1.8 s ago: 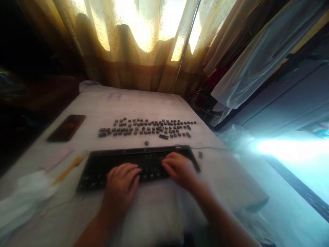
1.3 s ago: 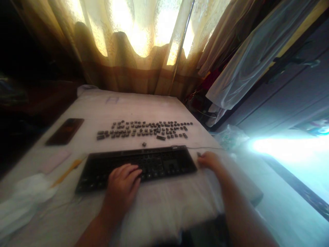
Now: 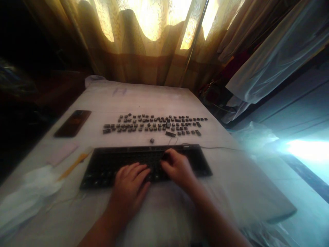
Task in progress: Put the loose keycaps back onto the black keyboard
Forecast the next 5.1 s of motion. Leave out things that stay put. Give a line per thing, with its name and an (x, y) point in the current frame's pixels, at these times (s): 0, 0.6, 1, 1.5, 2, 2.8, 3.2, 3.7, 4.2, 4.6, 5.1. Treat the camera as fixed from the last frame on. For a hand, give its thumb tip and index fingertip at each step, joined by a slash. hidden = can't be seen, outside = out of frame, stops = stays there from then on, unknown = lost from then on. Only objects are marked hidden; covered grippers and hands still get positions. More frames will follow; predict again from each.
wire keycap puller with black handle: (166, 157) (161, 172) (161, 164) (163, 162) (163, 160) (162, 160) (165, 153) (183, 148) (182, 148) (166, 159) (159, 162)
left hand: (146, 181)/(150, 170) (146, 181)/(149, 170) (146, 180)/(149, 171) (147, 180)/(150, 171) (147, 180)/(150, 171) (147, 180)/(150, 170) (147, 180)/(149, 170) (154, 183)/(157, 170) (153, 183)/(156, 168) (150, 180)/(150, 167) (150, 179)/(149, 167)
right hand: (162, 162)/(161, 161) (158, 175)/(150, 174) (156, 170)/(154, 172) (158, 168)/(154, 169) (156, 167)/(155, 168) (156, 168)/(155, 170) (158, 160)/(160, 164) (174, 150)/(174, 152) (173, 152)/(173, 154) (159, 164)/(158, 165) (154, 167)/(155, 170)

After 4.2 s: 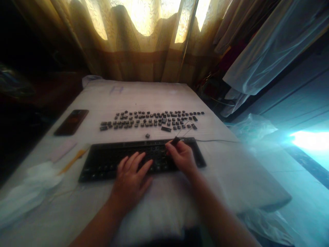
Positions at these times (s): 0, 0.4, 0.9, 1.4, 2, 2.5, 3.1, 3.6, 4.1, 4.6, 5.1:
wire keycap puller with black handle: (175, 141) (161, 152) (153, 155) (165, 143) (160, 154) (160, 156) (159, 187) hidden hidden hidden (158, 186)
small black keycap: hidden hidden hidden hidden (146, 169) (143, 173) (134, 175) (137, 183) (140, 182) (144, 177) (151, 164)
left hand: (148, 175)/(151, 162) (145, 172)/(145, 161) (145, 171)/(144, 161) (145, 172)/(145, 161) (147, 171)/(148, 167) (140, 178)/(143, 173) (135, 180)/(139, 168) (138, 187)/(142, 189) (140, 185)/(143, 189) (139, 182)/(141, 186) (132, 175)/(136, 181)
right hand: (166, 145)/(166, 147) (154, 158)/(152, 158) (149, 160)/(150, 163) (158, 148)/(157, 153) (151, 161)/(151, 164) (154, 161)/(156, 167) (164, 186)/(167, 185) (138, 185)/(130, 183) (140, 185)/(136, 182) (144, 180)/(142, 176) (152, 164)/(148, 161)

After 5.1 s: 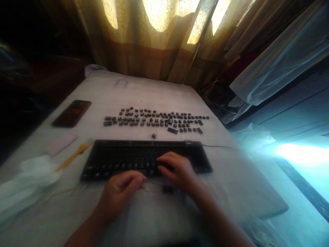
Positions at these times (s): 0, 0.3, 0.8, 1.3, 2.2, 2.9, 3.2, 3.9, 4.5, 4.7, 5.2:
right hand: (160, 166)/(156, 162) (161, 166)/(156, 162) (162, 167)/(157, 163) (162, 166)/(156, 163) (160, 167)/(156, 164) (162, 167)/(158, 165) (162, 166)/(159, 167) (162, 165)/(161, 171) (169, 169)/(158, 165) (168, 166)/(158, 165) (175, 189)/(174, 192)

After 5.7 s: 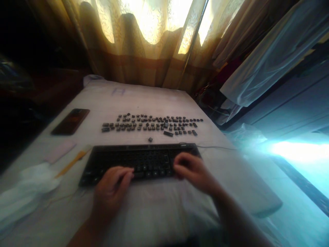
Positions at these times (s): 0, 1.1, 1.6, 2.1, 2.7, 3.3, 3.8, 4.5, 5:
wire keycap puller with black handle: (181, 165) (163, 159) (170, 161) (169, 162) (166, 156) (162, 161) (169, 159) (159, 160) (177, 154)
left hand: (129, 175)/(131, 173) (141, 178)/(145, 168) stops
right hand: (172, 167)/(173, 169) (158, 159)/(157, 159) (161, 160)/(161, 161) (161, 162)/(160, 163) (159, 160)/(159, 161) (155, 166)/(154, 167) (161, 161)/(160, 162) (154, 164)/(153, 163) (169, 154)/(168, 155)

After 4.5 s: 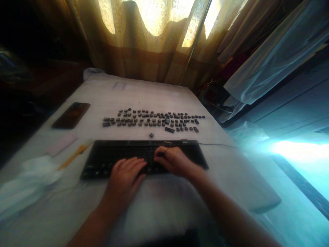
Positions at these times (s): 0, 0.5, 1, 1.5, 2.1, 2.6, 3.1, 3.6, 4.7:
wire keycap puller with black handle: (160, 155) (178, 149) (172, 162) (168, 166) (175, 177) (185, 183) hidden hidden hidden
small black keycap: hidden hidden (154, 170) (148, 172) (142, 173) (146, 178) (153, 181) (154, 176) (158, 163)
left hand: (141, 172)/(146, 164) (141, 173)/(146, 163) (153, 179)/(151, 167) (148, 177)/(148, 171) (138, 179)/(144, 170) (145, 181)/(145, 175) (152, 184)/(156, 179) (152, 183)/(156, 171) (129, 159)/(131, 156)
right hand: (154, 159)/(154, 159) (170, 150)/(170, 150) (163, 164)/(163, 164) (160, 166)/(156, 167) (166, 179)/(171, 176) (184, 181)/(193, 195) (158, 183)/(150, 175) (157, 180)/(156, 178) (160, 165)/(158, 163)

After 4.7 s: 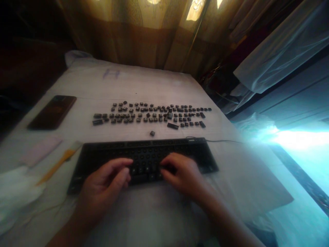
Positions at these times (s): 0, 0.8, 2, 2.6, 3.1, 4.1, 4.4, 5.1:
small black keycap: (161, 167) (173, 158) (155, 178) (147, 184) (148, 183) (146, 182) (147, 183) (161, 165)
left hand: (127, 169)/(129, 164) (135, 178)/(137, 171) (142, 190)/(148, 176) (143, 186)/(147, 179) (144, 187)/(148, 179) (141, 185)/(149, 177) (141, 185)/(147, 180) (132, 174)/(138, 167)
right hand: (164, 169)/(162, 167) (174, 158)/(170, 160) (158, 180)/(153, 179) (150, 186)/(143, 185) (148, 186)/(145, 188) (149, 189)/(145, 183) (149, 187)/(146, 177) (162, 165)/(159, 162)

